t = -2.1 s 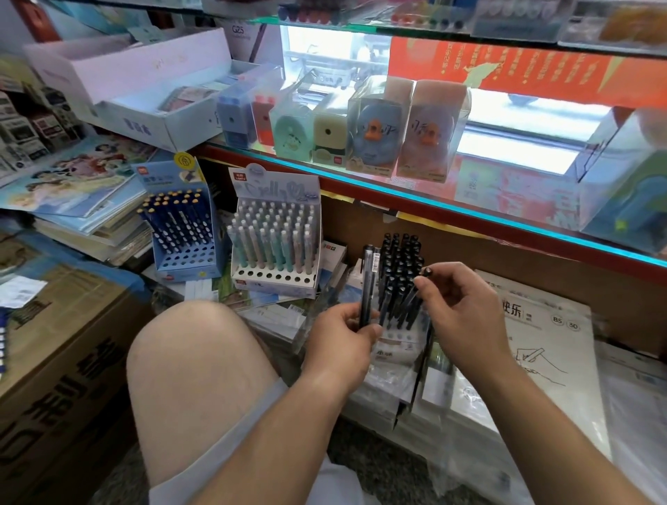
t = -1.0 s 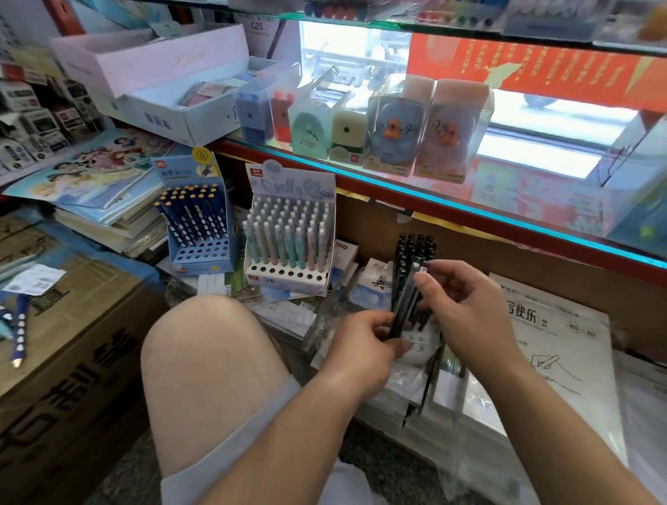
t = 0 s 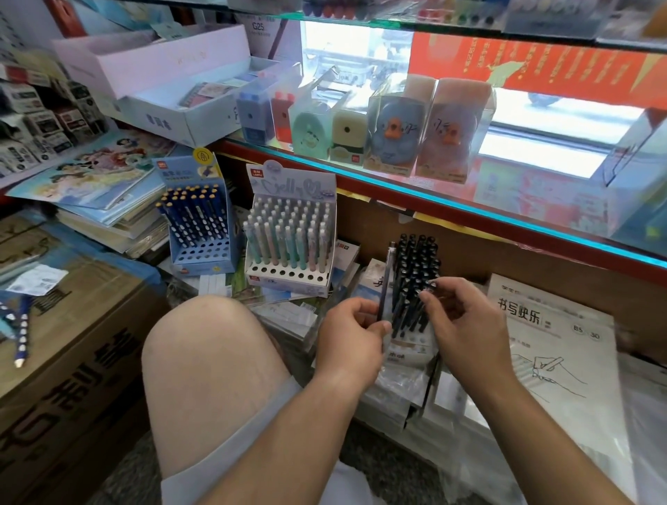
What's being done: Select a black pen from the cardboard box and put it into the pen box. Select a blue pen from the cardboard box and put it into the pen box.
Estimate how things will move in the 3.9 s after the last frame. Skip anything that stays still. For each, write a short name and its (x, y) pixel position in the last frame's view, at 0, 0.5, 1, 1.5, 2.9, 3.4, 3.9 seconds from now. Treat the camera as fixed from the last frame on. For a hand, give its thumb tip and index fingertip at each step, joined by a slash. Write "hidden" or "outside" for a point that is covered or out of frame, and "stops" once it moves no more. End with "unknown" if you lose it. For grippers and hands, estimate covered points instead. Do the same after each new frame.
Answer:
black pen: (422, 304) (414, 320) hidden hidden hidden hidden hidden
black pen: (387, 285) (394, 290) (434, 294) (437, 307) hidden hidden hidden
left hand: (387, 317)/(387, 307) (391, 320)/(391, 307) (412, 328)/(417, 310) (405, 327)/(396, 311) (20, 275)/outside outside outside
right hand: (422, 294)/(426, 286) (410, 321)/(412, 312) (441, 284)/(441, 281) (437, 306)/(435, 300) (53, 281)/(48, 189) outside (14, 346)/(40, 331)

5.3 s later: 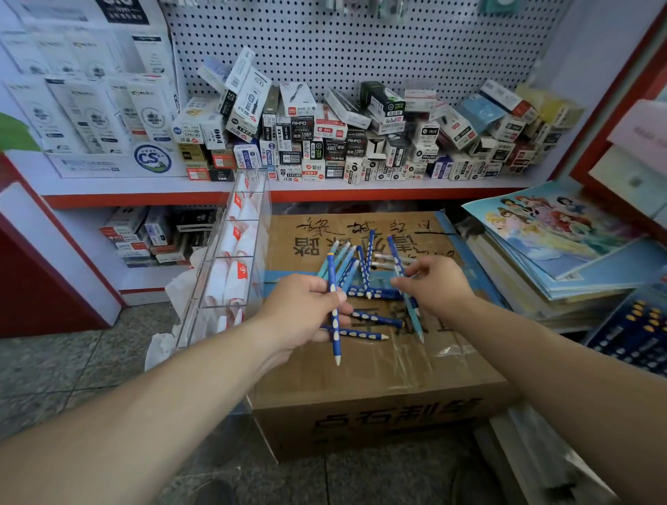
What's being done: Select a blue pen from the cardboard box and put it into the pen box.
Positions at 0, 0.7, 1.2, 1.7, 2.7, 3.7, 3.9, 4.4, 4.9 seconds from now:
dark blue pen with white spots: (335, 309) (330, 296) (315, 295) (326, 296) (319, 303) (333, 301) (319, 294) (346, 302) (315, 292)
dark blue pen with white spots: (400, 273) (335, 290) (321, 290) (331, 290) (324, 294) (338, 294) (325, 286) (353, 292) (321, 282)
dark blue pen with white spots: (354, 333) (354, 333) (348, 336) (359, 266) (330, 291) (344, 290) (331, 282) (361, 290) (328, 280)
dark blue pen with white spots: (373, 319) (373, 319) (373, 319) (373, 319) (360, 323) (352, 284) (334, 284) (367, 296) (335, 284)
left hand: (342, 292)/(345, 293) (335, 284)/(340, 287) (319, 284)/(324, 277) (331, 281)/(337, 277) (337, 295)/(334, 283) (346, 287)/(350, 281) (333, 280)/(335, 273) (363, 296)/(370, 280) (339, 290)/(339, 269)
right hand: (391, 278)/(403, 276) (342, 304)/(351, 304) (369, 344)/(368, 335) (374, 301)/(380, 306) (382, 325)/(382, 320) (370, 314)/(374, 310) (389, 277)/(391, 277) (356, 258)/(361, 262) (359, 250)/(367, 254)

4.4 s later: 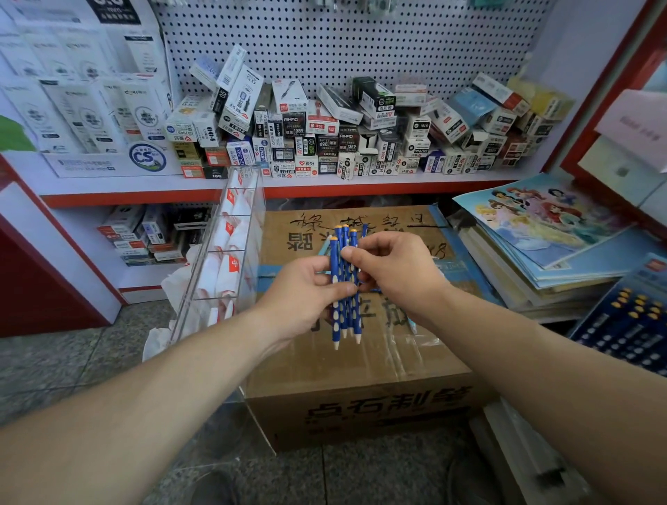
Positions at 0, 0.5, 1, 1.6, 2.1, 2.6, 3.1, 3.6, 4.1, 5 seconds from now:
dark blue pen with white spots: (335, 293) (305, 284) (302, 284) (303, 284) (310, 285) (413, 294) (534, 348) (533, 349) (535, 352) (553, 359)
dark blue pen with white spots: (342, 283) (311, 274) (309, 275) (311, 275) (317, 275) (421, 284) (547, 340) (544, 341) (545, 344) (566, 351)
dark blue pen with white spots: (349, 281) (317, 271) (315, 272) (316, 272) (322, 273) (433, 283) (562, 343) (557, 342) (559, 346) (580, 352)
dark blue pen with white spots: (355, 286) (323, 274) (318, 275) (318, 275) (327, 278) (447, 292) (588, 356) (583, 352) (582, 356) outside
dark blue pen with white spots: (353, 259) (353, 259) (353, 259) (347, 251) (353, 241) (540, 269) outside outside (655, 348) hidden
left hand: (351, 286)/(358, 271) (328, 281)/(328, 261) (324, 280)/(324, 264) (325, 279)/(324, 261) (332, 282)/(332, 261) (439, 292)/(444, 271) (557, 354)/(566, 337) (559, 351)/(563, 332) (562, 358)/(563, 335) (581, 366)/(588, 350)
right hand: (343, 250)/(349, 253) (348, 242)/(356, 247) (343, 274)/(361, 276) (338, 271)/(358, 265) (358, 266)/(363, 257) (499, 275)/(506, 278) outside (630, 333)/(643, 352) (611, 343)/(626, 362) (662, 318)/(665, 321)

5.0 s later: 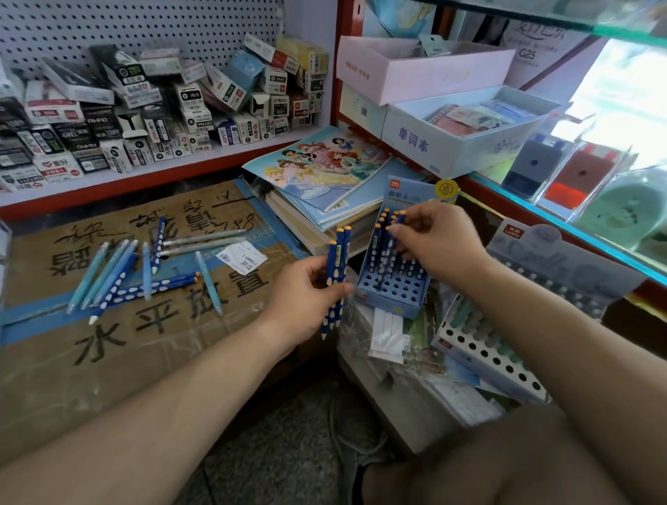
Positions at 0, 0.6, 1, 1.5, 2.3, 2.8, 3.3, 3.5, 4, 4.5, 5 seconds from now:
dark blue pen with white spots: (329, 289) (327, 290) (330, 292) (330, 292) (328, 292) (331, 292) (334, 294) (333, 294) (348, 299) (337, 286) (343, 289)
dark blue pen with white spots: (337, 279) (334, 281) (337, 282) (336, 283) (335, 282) (339, 283) (341, 284) (341, 284) (358, 283) (433, 246) (430, 254)
dark blue pen with white spots: (343, 276) (340, 278) (343, 280) (343, 280) (421, 246) (420, 250) (416, 259) (416, 259) hidden hidden hidden
dark blue pen with white spots: (390, 248) (415, 248) (409, 251) (405, 254) hidden hidden hidden hidden hidden hidden hidden
left hand: (350, 286)/(350, 271) (347, 285)/(345, 269) (350, 286)/(349, 268) (351, 287)/(349, 270) (349, 288)/(349, 271) (351, 287)/(351, 271) (354, 288)/(355, 273) (353, 290)/(354, 273) (368, 298)/(377, 279) (355, 283)/(352, 261) (357, 285)/(354, 271)
right hand: (391, 226)/(394, 227) (411, 232)/(414, 231) (406, 234)/(413, 229) (398, 245)/(415, 252) (416, 223)/(422, 228) (418, 228)/(428, 228) (411, 247)/(428, 252) (409, 247)/(432, 255) (359, 259)/(362, 256) (433, 223)/(437, 226) (428, 239)/(434, 236)

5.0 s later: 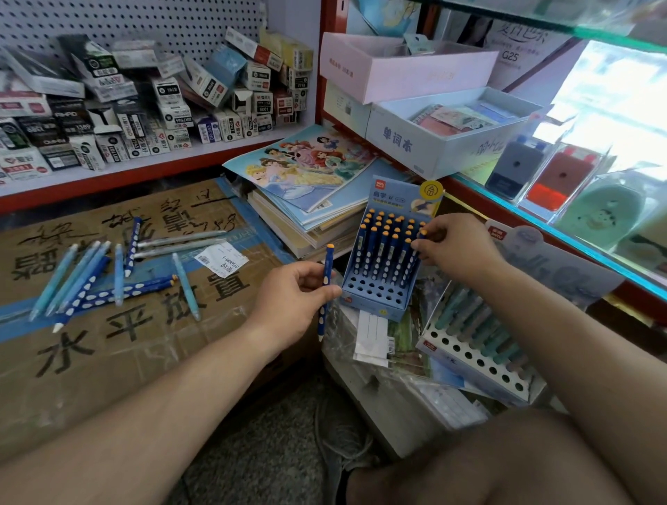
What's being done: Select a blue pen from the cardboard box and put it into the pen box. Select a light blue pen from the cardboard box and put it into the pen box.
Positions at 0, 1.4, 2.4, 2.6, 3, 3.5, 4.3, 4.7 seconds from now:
dark blue pen with white spots: (325, 292) (353, 266) (365, 248) (357, 252) (356, 252) (355, 259) hidden hidden
left hand: (340, 288)/(337, 274) (358, 283)/(353, 272) (355, 287)/(347, 275) (355, 287)/(346, 276) (354, 285)/(343, 276) (352, 286)/(344, 274) (230, 271)/(210, 226) (70, 311)/(31, 263)
right hand: (412, 240)/(418, 237) (349, 253)/(352, 247) (367, 227)/(369, 225) (359, 228)/(364, 226) (356, 229)/(363, 226) (356, 238)/(362, 229) (252, 279)/(256, 234) (151, 322)/(160, 249)

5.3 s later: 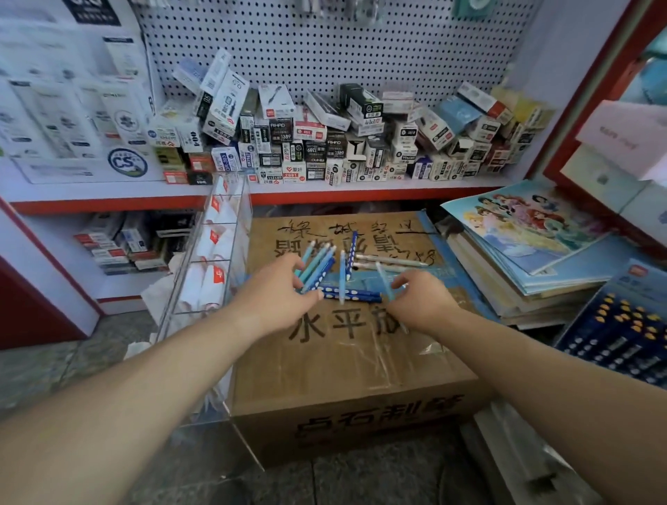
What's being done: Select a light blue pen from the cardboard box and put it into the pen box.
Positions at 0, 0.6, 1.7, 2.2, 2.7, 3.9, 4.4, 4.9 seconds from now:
light blue pen: (342, 276) (342, 276) (342, 276) (342, 276) (342, 276) (340, 270) (311, 252) (293, 253)
light teal pen: (386, 283) (320, 292) (323, 284) (312, 285) (306, 285) (285, 268) (284, 267) (272, 270)
pale gray pen: (384, 268) (386, 267) (340, 286) (322, 295) (316, 291) (296, 272) (295, 269) (284, 264)
pale pinkish-white pen: (391, 260) (391, 260) hidden (384, 259) (376, 254) (303, 274) (301, 270) (289, 262)
left hand: (325, 290)/(308, 264) (328, 276)/(329, 277) (335, 279)/(338, 276) (323, 277)/(331, 274) (320, 289)/(321, 276) (308, 274)/(303, 258) (304, 269)/(304, 258) (303, 263)/(300, 257)
right hand: (389, 304)/(391, 287) (399, 273)/(397, 262) (334, 291)/(344, 286) (398, 270)/(401, 260) (384, 264)/(387, 266) (330, 286)/(346, 277) (314, 275)/(317, 270) (294, 281)/(301, 274)

